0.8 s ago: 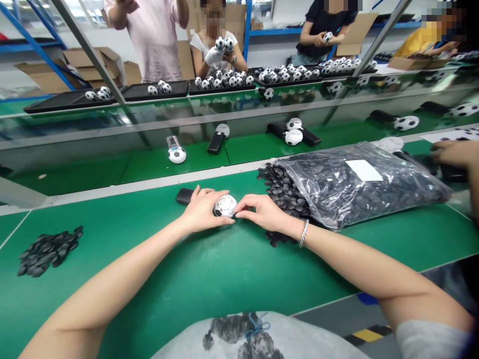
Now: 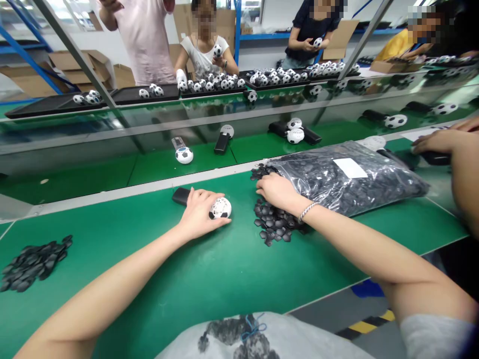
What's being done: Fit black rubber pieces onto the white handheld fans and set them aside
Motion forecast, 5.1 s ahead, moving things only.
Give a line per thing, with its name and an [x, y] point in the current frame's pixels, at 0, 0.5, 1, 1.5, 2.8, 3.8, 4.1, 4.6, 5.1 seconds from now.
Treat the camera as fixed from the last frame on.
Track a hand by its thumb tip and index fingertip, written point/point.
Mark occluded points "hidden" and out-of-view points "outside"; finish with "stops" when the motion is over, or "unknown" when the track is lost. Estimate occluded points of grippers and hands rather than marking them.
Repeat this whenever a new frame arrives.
white soccer-ball fan with black handle: [219, 207] [219, 211] [218, 212] [218, 209] [213, 207] [210, 206] [219, 203] [275, 126] [275, 126]
white soccer-ball fan with black handle: [225, 138] [225, 138] [225, 138] [225, 138] [225, 138] [225, 138] [225, 138] [225, 138] [283, 97]
left hand: [228, 222]/[224, 197] [221, 228]/[228, 205] [227, 230]/[229, 204] [227, 226]/[229, 208] [214, 222]/[218, 199] [219, 216]/[218, 202] [225, 214]/[220, 194] [221, 208]/[217, 191] [222, 194]/[216, 184]
right hand: [255, 193]/[258, 194] [254, 199]/[255, 198] [229, 223]/[230, 222] [227, 223]/[231, 219] [228, 213]/[227, 213] [219, 213]/[223, 209] [235, 216]/[226, 194] [270, 127]/[278, 129] [281, 117]/[276, 121]

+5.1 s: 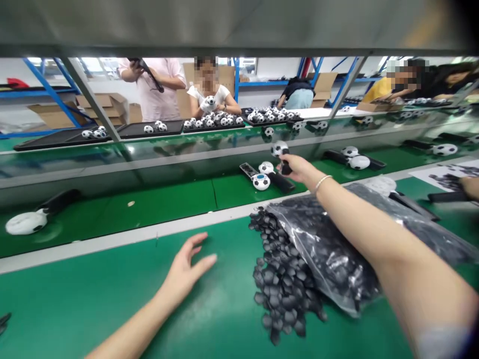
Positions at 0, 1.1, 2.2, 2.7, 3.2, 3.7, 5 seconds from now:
white soccer-ball fan with black handle: [282, 155] [194, 284] [193, 302] [198, 286] [199, 291] stops
left hand: [213, 254]/[209, 235] [193, 284]/[191, 245] [209, 304]/[208, 260] [209, 299]/[208, 262] [187, 289]/[214, 262] [181, 286]/[214, 266] [217, 310]/[216, 265]
right hand: [281, 157]/[275, 160] [248, 230]/[241, 229] [207, 301]/[205, 276] [210, 299]/[205, 269] [268, 246]/[268, 244] [253, 264]/[252, 263] [232, 245]/[233, 243]

